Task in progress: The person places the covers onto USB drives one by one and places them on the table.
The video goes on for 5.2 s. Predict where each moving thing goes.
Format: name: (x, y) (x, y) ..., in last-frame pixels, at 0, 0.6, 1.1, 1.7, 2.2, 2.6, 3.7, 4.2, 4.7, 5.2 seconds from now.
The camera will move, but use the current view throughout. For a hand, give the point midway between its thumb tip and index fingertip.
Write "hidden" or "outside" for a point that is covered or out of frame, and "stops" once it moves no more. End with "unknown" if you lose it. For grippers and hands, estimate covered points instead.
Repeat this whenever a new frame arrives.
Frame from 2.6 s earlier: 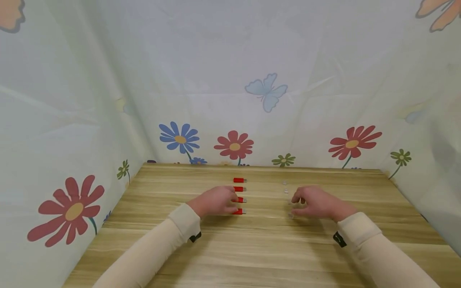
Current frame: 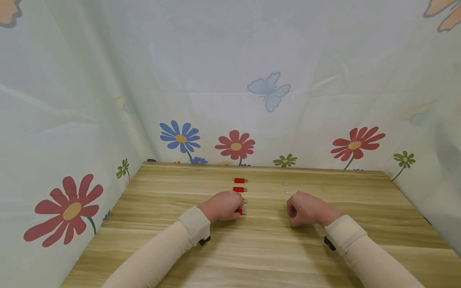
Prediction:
red USB drive: (238, 212) (237, 210) (236, 207) (238, 206) (238, 204) (239, 205) (246, 207) (248, 207) stops
clear plastic USB cap: hidden hidden hidden (288, 210) (282, 207) (279, 207) (269, 209) (264, 210) (262, 208) (260, 207)
left hand: (241, 212) (238, 211) (239, 208) (241, 208) (242, 206) (242, 206) (251, 208) stops
right hand: (294, 216) (293, 215) (292, 214) (291, 210) (284, 208) (281, 208) (269, 208) (265, 208) stops

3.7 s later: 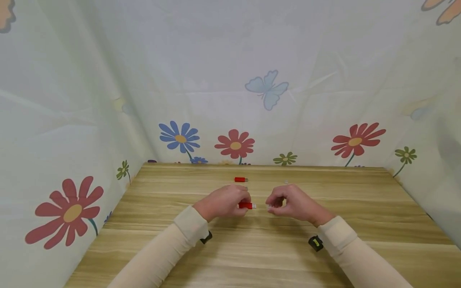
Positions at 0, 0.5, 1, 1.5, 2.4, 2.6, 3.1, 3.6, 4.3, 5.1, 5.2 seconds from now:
clear plastic USB cap: (269, 208) (264, 208) (262, 206) (260, 206) (259, 207) (259, 207) (258, 207) (258, 207) (258, 206) (258, 208) (258, 210)
right hand: (269, 207) (265, 207) (264, 208) (263, 207) (261, 207) stops

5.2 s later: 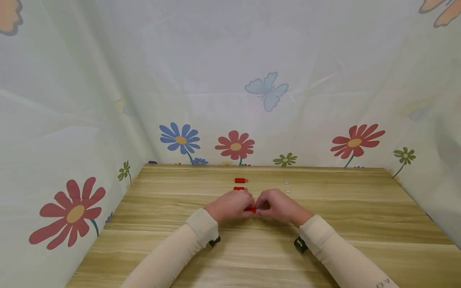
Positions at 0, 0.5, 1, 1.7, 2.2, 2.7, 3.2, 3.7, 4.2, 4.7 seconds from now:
left hand: (256, 212) (255, 212) (256, 213) (256, 213) (256, 213) (253, 203) (245, 197) (245, 198) (245, 201) (244, 202)
right hand: (259, 210) (259, 212) (259, 211) (259, 212) (260, 212) (263, 207) (280, 193) (289, 197) (294, 200) (293, 200)

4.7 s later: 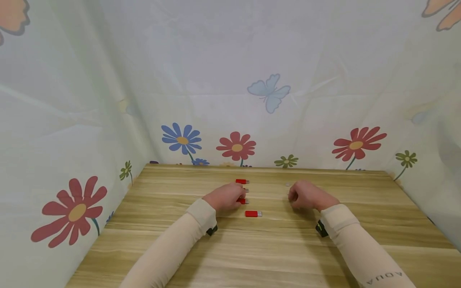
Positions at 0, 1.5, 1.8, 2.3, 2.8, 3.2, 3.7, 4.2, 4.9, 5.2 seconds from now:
red USB drive: (241, 201) (240, 202) (239, 200) (239, 198) (239, 199) (240, 200) (242, 202) (245, 203) (249, 207) (250, 207)
clear plastic USB cap: hidden hidden hidden hidden (284, 201) (281, 202) (279, 204) (275, 206) (270, 207) (268, 208)
left hand: (245, 203) (240, 204) (242, 202) (243, 201) (242, 201) (244, 202) (245, 204) (248, 205) (252, 207) (254, 208)
right hand: (294, 202) (296, 202) (294, 201) (293, 201) (287, 201) (284, 202) (281, 204) (277, 206) (271, 208) (270, 209)

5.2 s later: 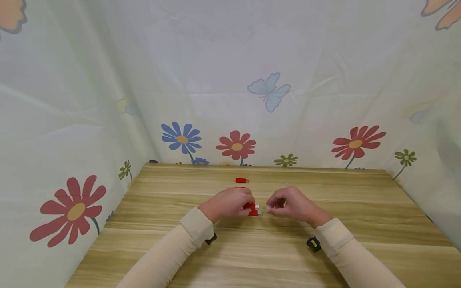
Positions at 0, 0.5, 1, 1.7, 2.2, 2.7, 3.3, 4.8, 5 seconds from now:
clear plastic USB cap: (268, 207) (264, 208) (263, 207) (263, 207) (261, 206) (262, 207) (263, 206) (259, 201) (259, 202)
right hand: (270, 208) (265, 208) (265, 207) (265, 208) (264, 207) (264, 207) (264, 206) (261, 200) (260, 202)

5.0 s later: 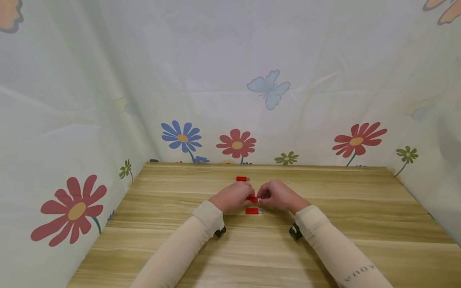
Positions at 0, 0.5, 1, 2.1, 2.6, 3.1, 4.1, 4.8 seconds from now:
left hand: (255, 202) (255, 202) (254, 203) (251, 196) (247, 179) (245, 187) stops
right hand: (261, 200) (261, 201) (261, 202) (271, 193) (285, 187) (289, 186) (292, 190) (293, 191)

